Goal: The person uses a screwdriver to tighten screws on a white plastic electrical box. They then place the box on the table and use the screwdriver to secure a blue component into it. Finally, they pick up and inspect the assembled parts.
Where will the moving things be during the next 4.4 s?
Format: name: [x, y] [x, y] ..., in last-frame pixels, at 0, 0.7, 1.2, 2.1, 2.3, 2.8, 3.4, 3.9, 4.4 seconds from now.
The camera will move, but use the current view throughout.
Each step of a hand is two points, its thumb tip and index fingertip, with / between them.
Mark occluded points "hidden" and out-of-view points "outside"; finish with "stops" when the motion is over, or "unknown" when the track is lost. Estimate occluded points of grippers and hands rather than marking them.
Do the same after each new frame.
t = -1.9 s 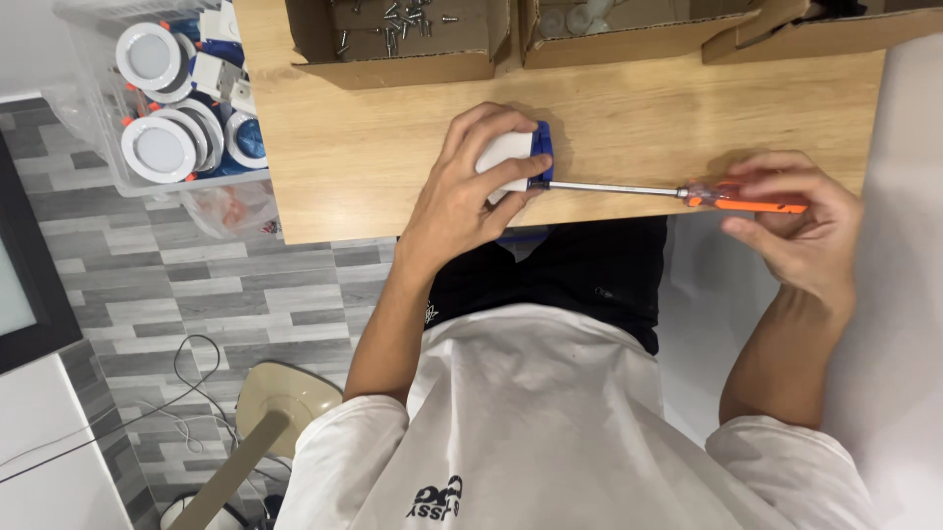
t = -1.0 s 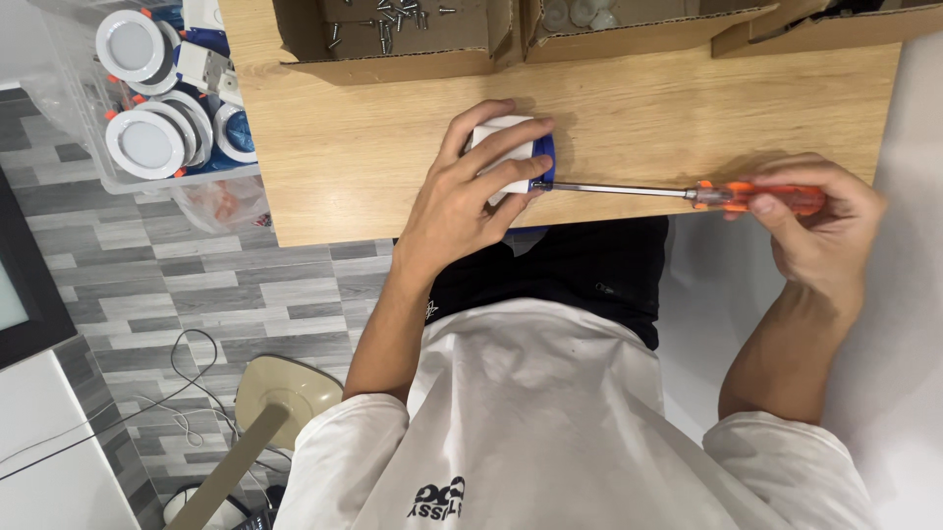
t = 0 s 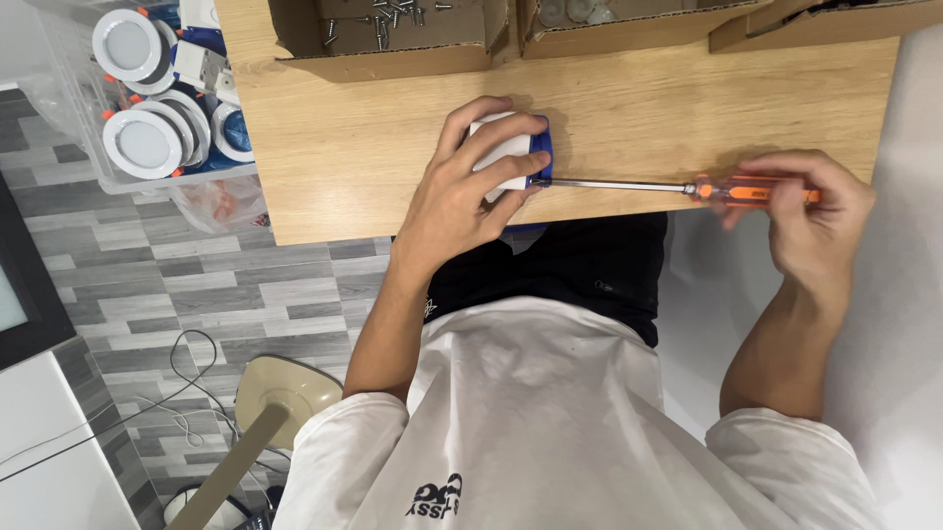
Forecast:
orange-handled screwdriver: [685, 188] [686, 191] [682, 194] [684, 189] [691, 187] [689, 187] [694, 191] [708, 193] [736, 140]
left hand: [538, 184]/[548, 171] [530, 184]/[546, 170] [526, 182]/[543, 172] [528, 183]/[543, 171] [523, 192]/[544, 173] [525, 188]/[538, 178] [522, 190]/[533, 183] [529, 188]/[527, 194] [516, 180]/[507, 178]
right hand: [762, 186]/[752, 179] [762, 188]/[759, 182] [753, 193]/[750, 187] [765, 202]/[751, 180] [758, 201]/[769, 183] [761, 195]/[770, 180] [749, 218]/[773, 197] [763, 196]/[785, 174] [800, 161]/[826, 148]

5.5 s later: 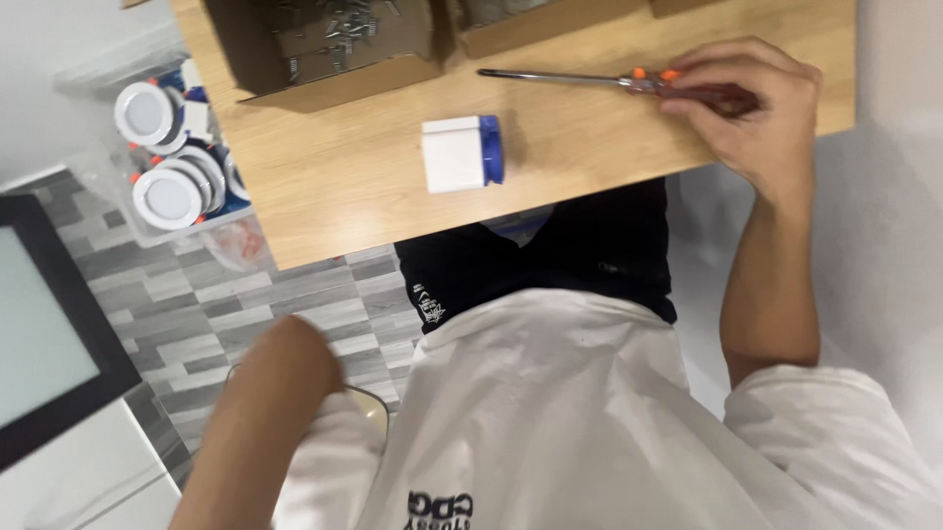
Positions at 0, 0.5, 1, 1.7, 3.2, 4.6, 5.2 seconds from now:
blue flip-lid socket with black back: [491, 149] [491, 149] [491, 149] [491, 149] [491, 149] [532, 197] [535, 226]
right hand: [654, 103]/[674, 89] [661, 103]/[678, 91] [658, 102]/[671, 93] [654, 101]/[673, 89] [648, 103]/[666, 88] [527, 247]/[542, 155] [551, 210]/[541, 200]

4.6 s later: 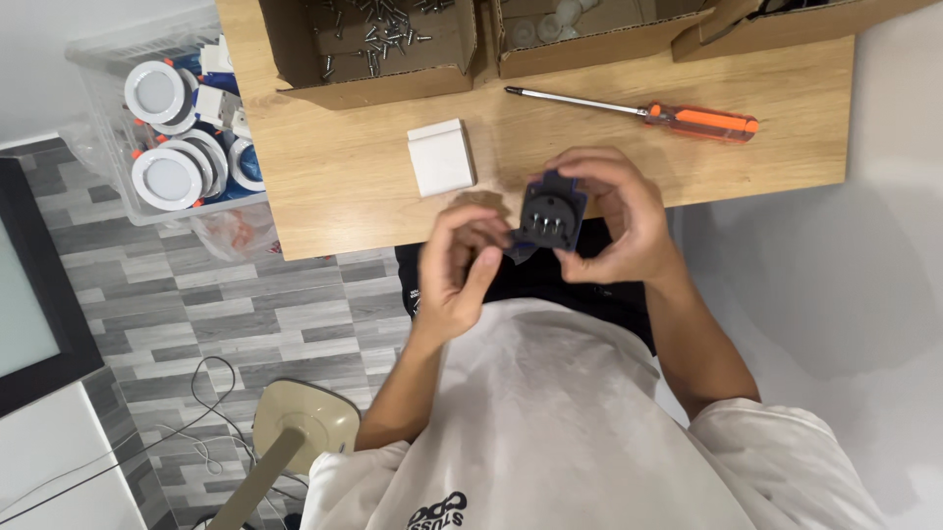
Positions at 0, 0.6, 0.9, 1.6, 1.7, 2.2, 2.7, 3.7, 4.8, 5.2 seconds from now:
orange-handled screwdriver: [637, 110] [637, 110] [637, 110] [637, 110] [637, 110] [633, 132] [620, 266] [601, 275] [596, 255] [595, 250]
blue flip-lid socket with black back: [551, 213] [553, 242] [552, 233] [528, 234] [525, 233] [512, 232] [540, 223] [541, 221] [533, 208] [534, 209]
left hand: [498, 253]/[497, 213] [530, 249]/[556, 211] [519, 239]/[543, 200] [511, 255]/[527, 194] [513, 260]/[523, 191] [539, 270]/[517, 207] [572, 264]/[550, 182] [565, 220]/[562, 195] [560, 207]/[554, 181] [560, 212]/[555, 184]
right hand: [544, 262]/[567, 174] [574, 227]/[565, 217] [610, 241]/[598, 245] [851, 45]/[858, 16] [726, 97]/[728, 87] [639, 141]/[630, 131] [632, 289]/[617, 248] [614, 296]/[594, 264] [609, 283]/[590, 254] [615, 276]/[593, 253]

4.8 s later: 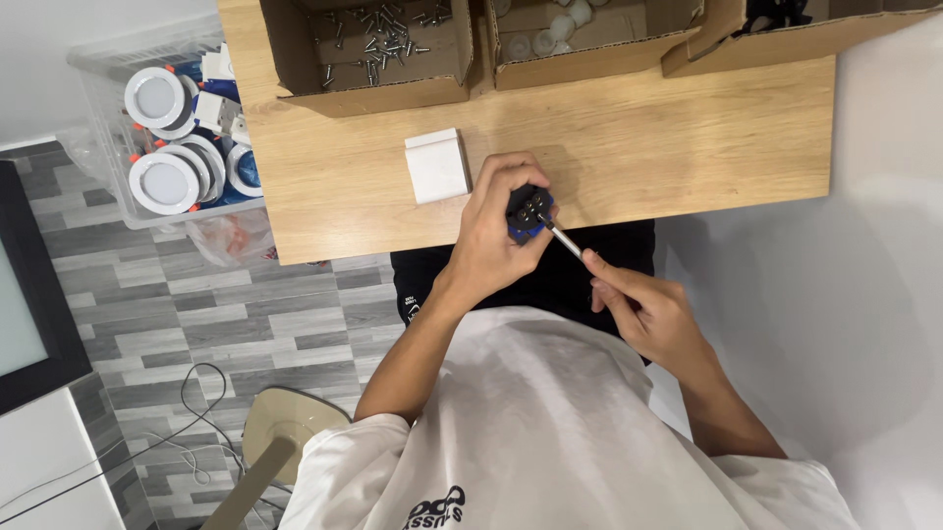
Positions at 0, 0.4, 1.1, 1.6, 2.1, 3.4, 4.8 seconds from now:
orange-handled screwdriver: [589, 261] [589, 256] [588, 260] [588, 281] [591, 275] [583, 293] [642, 133]
blue flip-lid socket with black back: [528, 213] [529, 215] [530, 217] [533, 218] [524, 217] [532, 227] [515, 231]
left hand: [554, 213]/[548, 187] [554, 218]/[550, 190] [555, 219]/[551, 193] [558, 225]/[555, 198] [552, 218]/[546, 195] [561, 230]/[552, 204] [481, 212]/[537, 194]
right hand: [603, 289]/[584, 260] [608, 282]/[586, 259] [601, 283]/[585, 261] [599, 298]/[580, 267] [604, 298]/[586, 272] [598, 314]/[574, 281] [536, 271]/[542, 220]

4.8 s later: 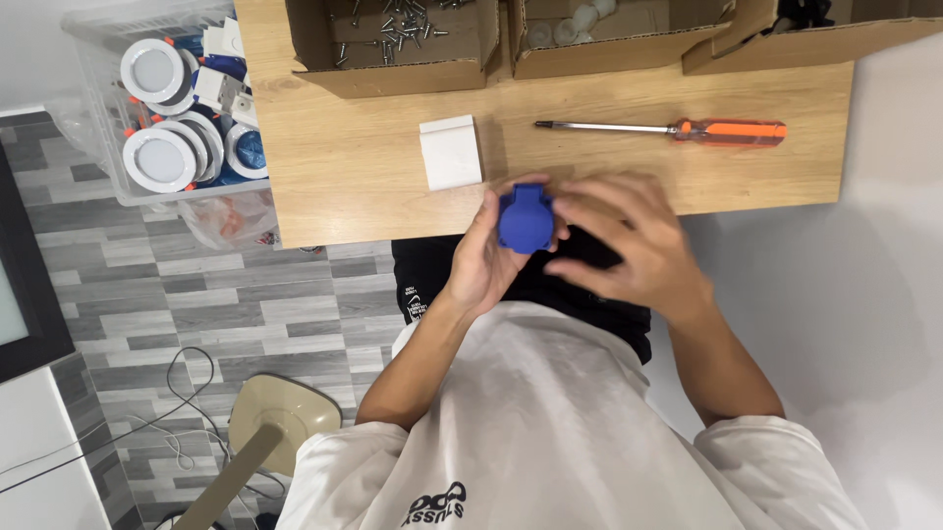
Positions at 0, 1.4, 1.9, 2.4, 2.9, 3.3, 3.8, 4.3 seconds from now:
blue flip-lid socket with black back: [526, 222] [544, 236] [548, 242] [548, 244] [544, 248] [546, 246] [542, 249] [543, 239]
left hand: [492, 202]/[550, 185] [515, 214]/[564, 178] [521, 219]/[582, 201] [521, 219]/[578, 197] [519, 216]/[573, 195] [521, 221]/[586, 211] [518, 215]/[575, 194] [524, 226]/[569, 188]
right hand: [547, 263]/[556, 212] [536, 272]/[554, 215] [569, 270]/[569, 224] [552, 284]/[564, 228] [541, 291]/[559, 231] [601, 238]/[578, 221] [537, 292]/[558, 231] [535, 272]/[557, 228]

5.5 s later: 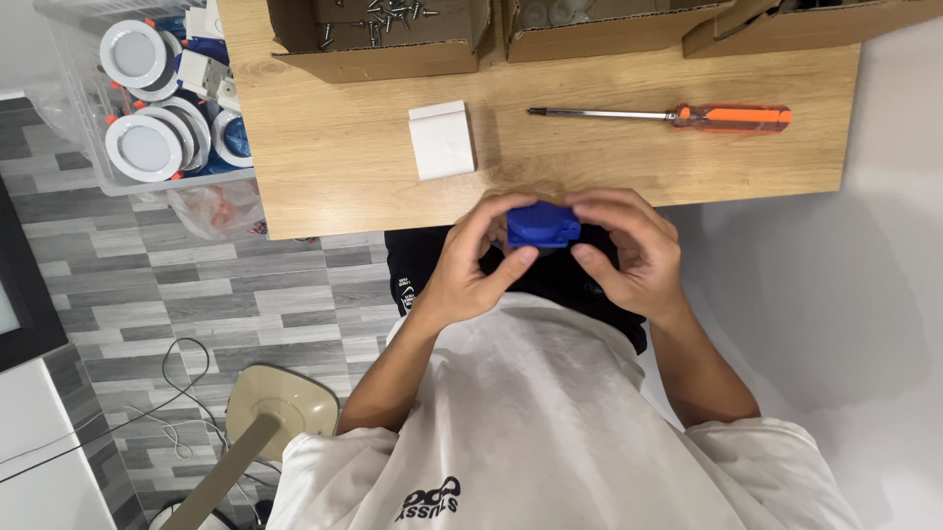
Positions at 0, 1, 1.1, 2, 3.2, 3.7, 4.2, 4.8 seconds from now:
blue flip-lid socket with black back: [542, 225] [551, 228] [553, 229] [548, 229] [557, 213] [524, 85] outside hidden
left hand: [534, 256]/[535, 202] [555, 268]/[542, 203] [556, 267]/[544, 206] [559, 275]/[534, 203] [585, 247]/[580, 184] outside outside [471, 189]/[419, 115]
right hand: [576, 250]/[576, 213] [586, 248]/[583, 198] [587, 246]/[583, 204] [565, 263]/[572, 214] [569, 242]/[581, 202] [563, 230]/[573, 203] [563, 229]/[571, 212] [558, 217]/[563, 196]

